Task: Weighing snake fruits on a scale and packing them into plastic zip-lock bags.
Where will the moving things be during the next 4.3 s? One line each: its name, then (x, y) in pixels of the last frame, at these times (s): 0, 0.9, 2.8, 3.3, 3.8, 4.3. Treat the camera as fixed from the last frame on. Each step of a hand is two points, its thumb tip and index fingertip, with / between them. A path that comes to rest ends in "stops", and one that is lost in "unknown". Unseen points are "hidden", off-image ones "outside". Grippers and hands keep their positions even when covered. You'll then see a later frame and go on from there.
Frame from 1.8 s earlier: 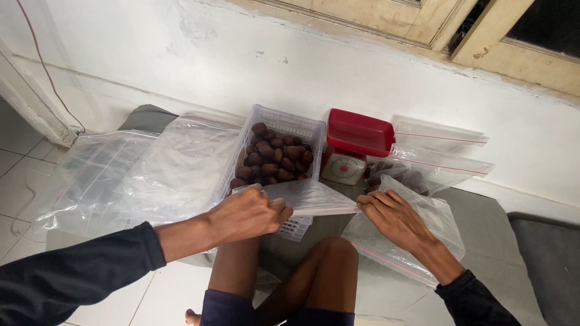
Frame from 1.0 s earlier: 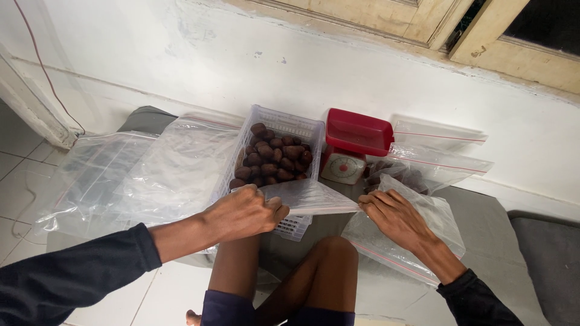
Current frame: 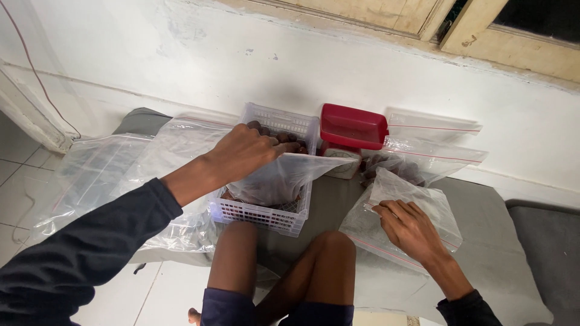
clear zip-lock bag filled with snake fruits: (279, 178) (281, 160) hidden (465, 188) (437, 213) (436, 195)
empty clear zip-lock bag: (405, 216) (405, 216) hidden hidden hidden (497, 200)
left hand: (262, 153)/(276, 151) (252, 114)/(266, 122) unknown
right hand: (382, 214)/(377, 216) (396, 234)/(387, 230) (407, 239)/(413, 224) (423, 225)/(427, 206) (441, 232)/(444, 207) (461, 238)/(460, 209)

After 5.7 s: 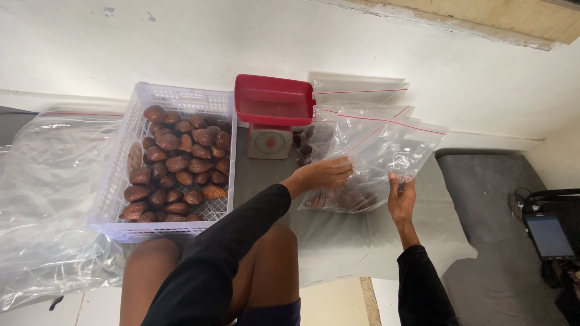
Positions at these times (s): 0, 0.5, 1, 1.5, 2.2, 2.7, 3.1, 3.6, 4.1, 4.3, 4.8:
clear zip-lock bag filled with snake fruits: (349, 168) (352, 166) (346, 157) (348, 162) (335, 180) stops
empty clear zip-lock bag: (391, 154) (401, 170) (399, 168) (396, 186) (366, 233) (361, 251) (341, 255) stops
left hand: (340, 174)/(344, 173) (340, 209)/(351, 206) (312, 198)/(339, 203) (314, 210)/(330, 207) (188, 219)/(199, 208) (117, 206)/(127, 197) (94, 190)/(111, 173) (140, 187)/(153, 177) (148, 187)/(148, 185) (150, 192)/(147, 189) (147, 193)/(146, 194)
right hand: (391, 169)/(397, 177) (372, 199)/(399, 197) (349, 192)/(371, 191) (351, 199)/(364, 201) (353, 274)/(365, 258) (351, 272)/(348, 273) (330, 279)/(359, 281) (182, 202)/(181, 195) (174, 219)/(187, 210) (178, 220)/(194, 213) (194, 223)/(204, 217)

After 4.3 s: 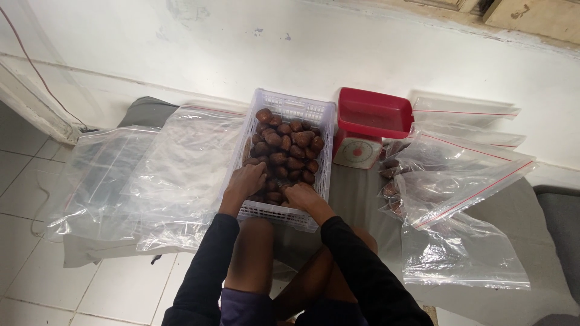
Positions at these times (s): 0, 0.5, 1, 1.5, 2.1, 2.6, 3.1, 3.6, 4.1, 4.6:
brown snake fruit: hidden hidden hidden (287, 182) (354, 108) (361, 107) (353, 102) (351, 103) (355, 109) (352, 102)
right hand: (280, 202)/(291, 200) (287, 209)/(293, 207) (288, 211)/(295, 204) (280, 189)/(292, 174) (351, 111)/(361, 111) (354, 114)/(364, 104) (351, 109)/(358, 97) (357, 100)/(356, 88) (355, 116)/(360, 107) (351, 109)/(361, 99)

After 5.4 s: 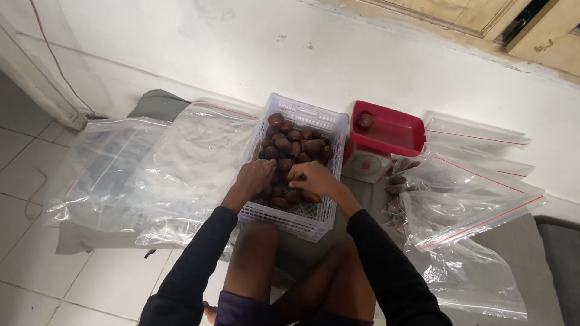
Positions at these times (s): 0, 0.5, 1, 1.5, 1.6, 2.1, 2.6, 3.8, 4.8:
brown snake fruit: hidden hidden hidden hidden hidden (281, 198) (284, 185) (386, 119) (385, 121)
left hand: (271, 168)/(272, 166) (271, 174)/(270, 174) (272, 175)/(270, 175) (273, 176)/(270, 178) (273, 176)/(270, 178) (272, 176)/(271, 177) (270, 176)/(269, 176) (268, 176)/(269, 173) (274, 164)/(275, 163)
right hand: (291, 181)/(291, 176) (280, 215)/(272, 201) (281, 215)/(271, 206) (280, 212)/(269, 202) (281, 212)/(270, 200) (283, 211)/(275, 198) (281, 194)/(285, 178) (390, 127)/(391, 113) (367, 117)/(366, 106)

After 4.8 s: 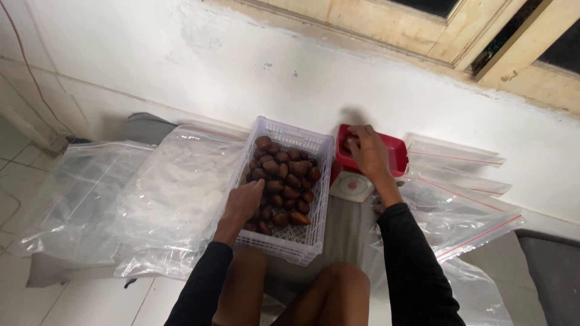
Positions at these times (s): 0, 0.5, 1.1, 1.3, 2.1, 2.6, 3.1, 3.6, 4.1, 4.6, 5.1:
brown snake fruit: hidden hidden (256, 226) (256, 225) (293, 199) (395, 153) (386, 154) (379, 153) stops
left hand: (259, 191)/(260, 190) (256, 188)/(255, 189) (256, 192)/(256, 191) (255, 193)/(256, 191) (252, 196)/(254, 188) (255, 205)/(255, 190) (255, 203)/(256, 191) (253, 199)/(256, 188) (255, 179)/(256, 180) (238, 170)/(245, 171) (239, 172)/(246, 172)
right hand: (349, 144)/(348, 135) (256, 234)/(262, 230) (257, 224)/(249, 223) (256, 222)/(251, 225) (299, 204)/(302, 186) (392, 161)/(402, 152) (388, 160)/(394, 152) (389, 158)/(391, 154) (310, 176)/(312, 171) (240, 226)/(234, 213) (241, 230)/(234, 213)

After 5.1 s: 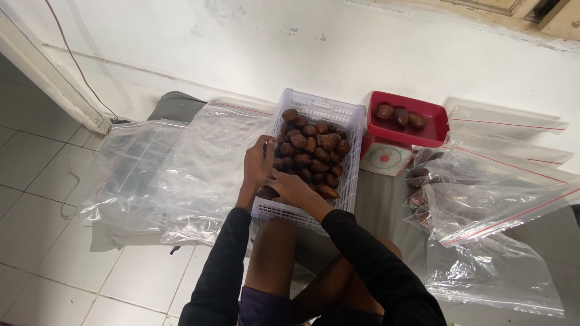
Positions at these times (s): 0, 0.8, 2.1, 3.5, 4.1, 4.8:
brown snake fruit: (267, 191) (384, 114) (382, 125) (388, 125) stops
brown snake fruit: hidden hidden hidden (283, 182) (426, 121) (408, 129)
right hand: (272, 200)/(265, 184) (384, 126)/(393, 110) (388, 102)/(391, 100) (283, 189)/(284, 173) (418, 125)/(435, 117) (403, 130)/(415, 125)

